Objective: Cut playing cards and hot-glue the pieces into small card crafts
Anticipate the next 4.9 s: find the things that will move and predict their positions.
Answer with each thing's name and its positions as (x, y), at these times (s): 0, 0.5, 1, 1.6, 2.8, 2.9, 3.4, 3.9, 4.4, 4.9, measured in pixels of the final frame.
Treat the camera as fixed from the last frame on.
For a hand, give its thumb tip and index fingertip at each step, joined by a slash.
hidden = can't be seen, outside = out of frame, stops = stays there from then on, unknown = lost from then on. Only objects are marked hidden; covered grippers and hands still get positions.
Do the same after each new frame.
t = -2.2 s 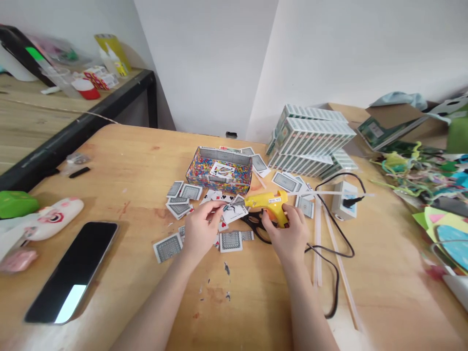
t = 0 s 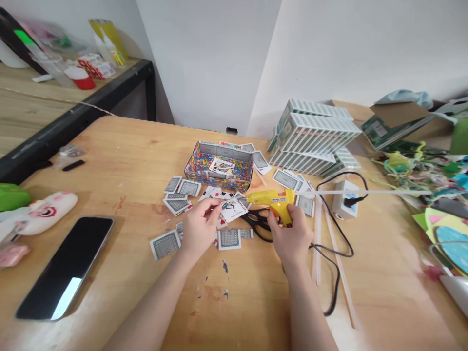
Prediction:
yellow hot glue gun: (276, 200) (277, 200) (286, 204) stops
joker playing card piece: (233, 209) (233, 207) (207, 187) (208, 188) (226, 203) (230, 209) (237, 216) (238, 219) stops
small playing card strip: (209, 237) (209, 237) (209, 237) (209, 237) (252, 213) stops
left hand: (220, 207)/(224, 205) (219, 207)/(220, 205) (200, 192)/(198, 190) (198, 194)/(198, 190) (214, 203)/(216, 199) (219, 206)/(222, 202) (226, 211)/(230, 207) (228, 212)/(233, 210) stops
right hand: (273, 212)/(284, 209) (275, 211)/(286, 208) (282, 210)/(292, 210) (231, 223)/(230, 222) (258, 212)/(257, 210) (261, 210)/(259, 213) (255, 211)/(256, 217) (257, 212)/(258, 217) (258, 212)/(261, 220) (259, 211)/(263, 222)

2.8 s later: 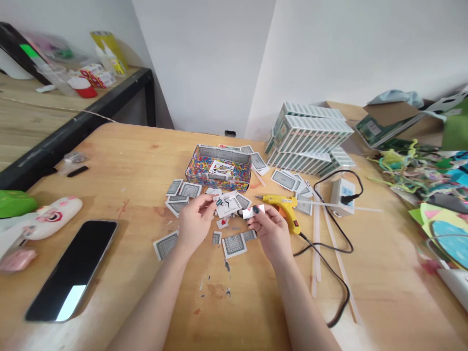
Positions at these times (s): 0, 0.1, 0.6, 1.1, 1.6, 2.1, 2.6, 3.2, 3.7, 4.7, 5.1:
joker playing card piece: (226, 204) (230, 209) (237, 216) (238, 218) (238, 218) (239, 218) (241, 219) (239, 219) (233, 220) (236, 229) (235, 226)
left hand: (215, 204)/(216, 200) (219, 207)/(222, 202) (226, 211)/(231, 208) (228, 212)/(233, 210) (228, 213)/(233, 209) (229, 213)/(234, 210) (234, 216)/(235, 212) (232, 215)/(232, 214) (234, 212)/(235, 208) (242, 221)/(242, 219) (239, 216)/(239, 214)
right hand: (256, 211)/(256, 209) (260, 209)/(258, 212) (255, 211)/(256, 216) (256, 211)/(257, 216) (257, 211)/(260, 219) (258, 211)/(262, 221) (257, 211)/(259, 217) (255, 210)/(256, 219) (252, 211)/(251, 220) (251, 215)/(248, 222) (250, 212)/(248, 215)

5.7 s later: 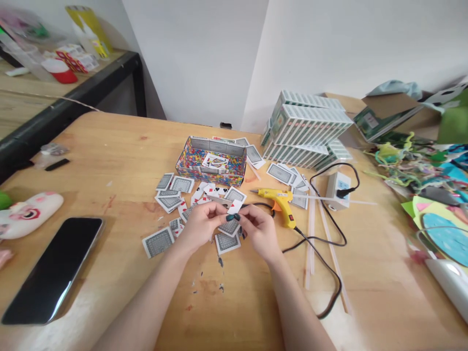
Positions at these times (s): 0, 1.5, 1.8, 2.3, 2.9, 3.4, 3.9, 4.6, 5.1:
joker playing card piece: (229, 225) (231, 224) (235, 226) (233, 220) (233, 236) (237, 236) (232, 236) (237, 237) (237, 237)
small playing card strip: (235, 207) (232, 199) (235, 203) (229, 198) hidden hidden hidden hidden hidden
gray-backed card piece with tab: (187, 214) (187, 214) (187, 214) (187, 214) (195, 212) (200, 210) (198, 210) (196, 211) (192, 213)
left hand: (235, 216)/(229, 219) (229, 211)/(221, 225) (231, 214)/(223, 228) (229, 209)/(219, 227) (196, 193)/(204, 212) (201, 203)/(205, 199) (224, 219)/(227, 223) (199, 216)/(198, 202) (185, 203)/(192, 200)
right hand: (237, 216)/(236, 221) (237, 212)/(236, 217) (237, 213)/(238, 220) (238, 215)/(239, 217) (234, 243)/(232, 244) (252, 215)/(247, 216) (236, 239)/(235, 241) (238, 230)/(238, 234) (242, 225)/(239, 226)

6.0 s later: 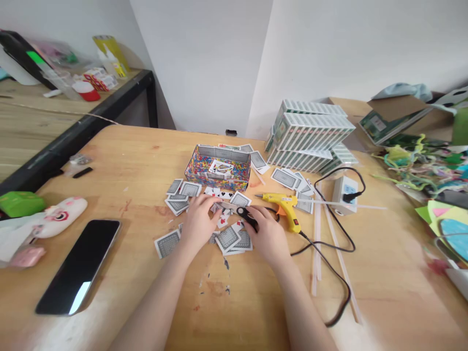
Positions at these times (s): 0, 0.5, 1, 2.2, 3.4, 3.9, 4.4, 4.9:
yellow hot glue gun: (284, 203) (284, 203) (284, 203) (285, 201) (272, 199) (269, 200) (270, 204) (269, 205)
red hearts playing card piece: (240, 201) (242, 200) (243, 206) (231, 204) (235, 202) (236, 201) (233, 207) (232, 207)
left hand: (219, 209)/(222, 201) (238, 205)/(233, 196) (232, 200)/(234, 205) (224, 204)/(227, 193) (228, 208)/(234, 195) (231, 207)/(233, 197) (224, 205)/(229, 198) (224, 206)/(229, 199)
right hand: (248, 222)/(245, 209) (247, 223)/(244, 213) (261, 208)/(254, 215) (281, 207)/(293, 209) (266, 208)/(280, 204) (264, 209)/(278, 204) (262, 209)/(274, 208) (265, 214)/(271, 209)

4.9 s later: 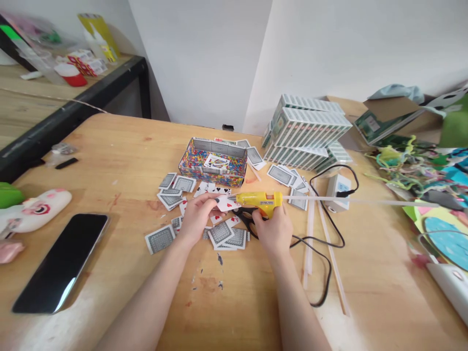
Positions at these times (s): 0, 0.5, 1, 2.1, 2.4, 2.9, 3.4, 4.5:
yellow hot glue gun: (264, 202) (265, 201) (266, 201) (269, 199) (269, 200) (279, 202) stops
red hearts playing card piece: (227, 203) (227, 204) (228, 204) (227, 204) (226, 207) (214, 192) (199, 191) (193, 191)
left hand: (219, 201)/(224, 194) (220, 202)/(225, 195) (219, 203)/(226, 195) (217, 202)/(223, 195) (217, 204)/(222, 200) (204, 195)/(206, 189) (188, 192)/(192, 185) (182, 191)/(187, 185)
right hand: (260, 210)/(266, 206) (261, 210)/(265, 205) (261, 210)/(266, 209) (262, 209)/(269, 207) (263, 210)/(269, 210) (275, 209)/(290, 208) (234, 199)/(232, 195) (211, 190)/(210, 194)

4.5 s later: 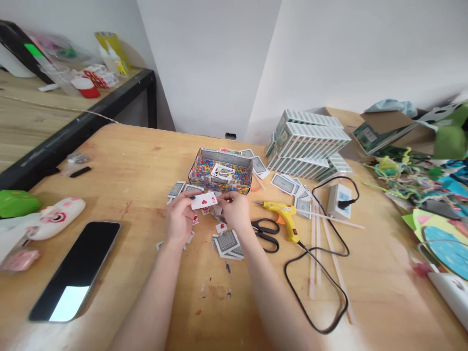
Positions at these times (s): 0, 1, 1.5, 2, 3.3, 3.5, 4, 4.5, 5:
red hearts playing card piece: (204, 200) (228, 214) (231, 217) (232, 217) (232, 221) (232, 222) (233, 224) (235, 229) (237, 227)
small playing card strip: (218, 210) (242, 215) (244, 217) stops
left hand: (194, 200)/(198, 194) (223, 211)/(228, 206) (225, 213)/(231, 208) (225, 213)/(230, 208) (234, 213)/(233, 209) (235, 214)/(236, 210) (238, 216)/(239, 213) (240, 221)/(241, 221) (238, 219)/(240, 219)
right hand: (219, 199)/(218, 202) (248, 214)/(250, 219) (249, 216)/(250, 217) (251, 216)/(252, 217) (249, 214)/(251, 220) stops

